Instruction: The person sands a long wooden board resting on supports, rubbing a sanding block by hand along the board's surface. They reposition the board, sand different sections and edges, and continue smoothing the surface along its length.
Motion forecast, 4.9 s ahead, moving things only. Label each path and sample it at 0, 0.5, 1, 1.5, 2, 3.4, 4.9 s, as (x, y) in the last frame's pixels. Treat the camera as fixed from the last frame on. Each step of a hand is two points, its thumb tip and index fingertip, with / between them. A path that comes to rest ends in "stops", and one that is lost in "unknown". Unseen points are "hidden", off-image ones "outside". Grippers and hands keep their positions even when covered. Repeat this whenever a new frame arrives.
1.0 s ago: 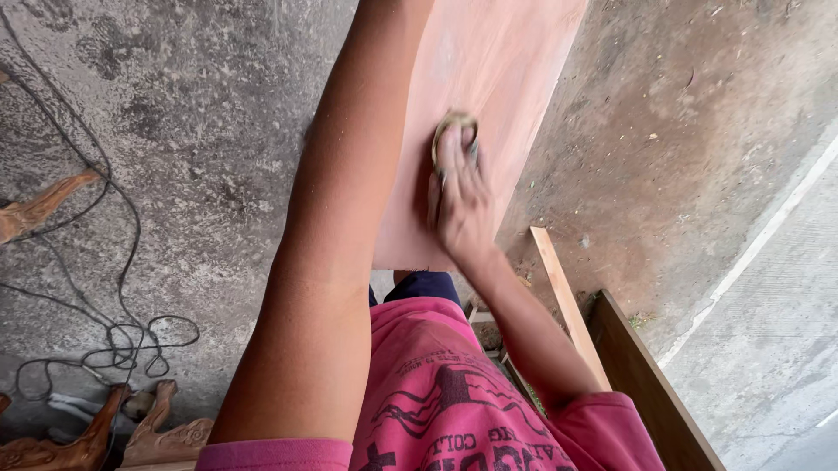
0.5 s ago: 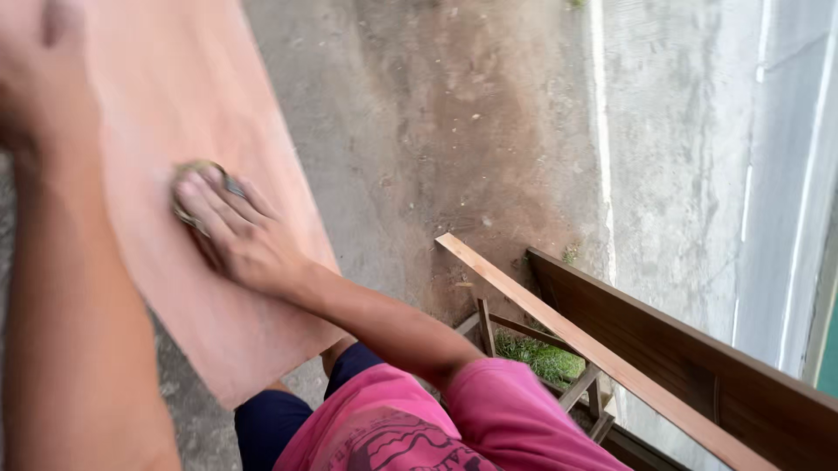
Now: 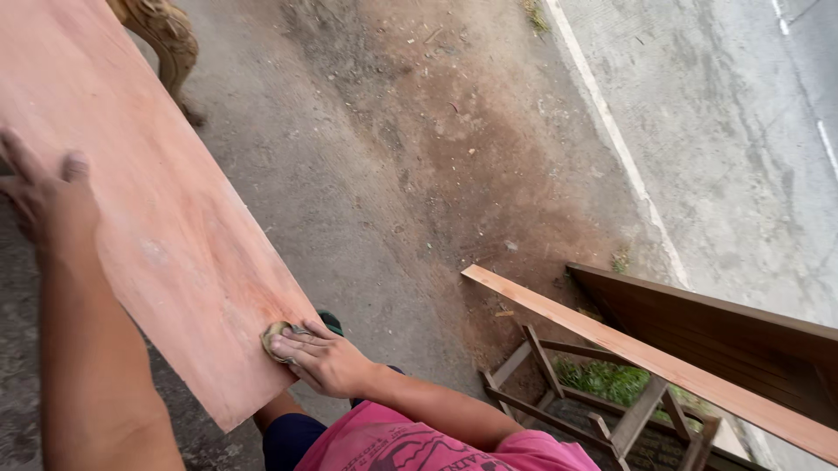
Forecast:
folded piece of sandpaper: (280, 341) (337, 311) (284, 462) outside (401, 418) (380, 360) (136, 201)
right hand: (295, 363)/(275, 338) (354, 300)/(338, 308) (300, 453)/(290, 453) outside (427, 402)/(395, 414) (391, 361)/(362, 358) (132, 245)/(112, 208)

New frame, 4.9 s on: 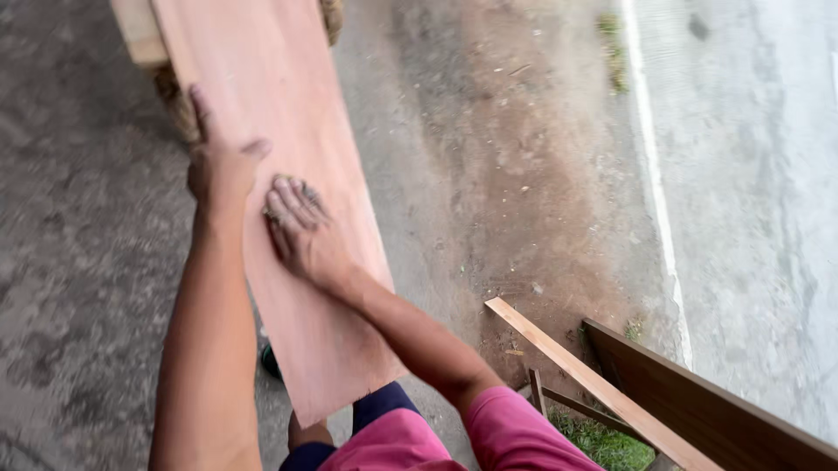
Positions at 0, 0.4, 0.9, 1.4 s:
folded piece of sandpaper: (291, 199) (289, 218) (297, 257) (301, 254)
right hand: (274, 238)/(271, 201) (283, 263)/(279, 230) (290, 268)/(288, 228) (291, 280)/(291, 246)

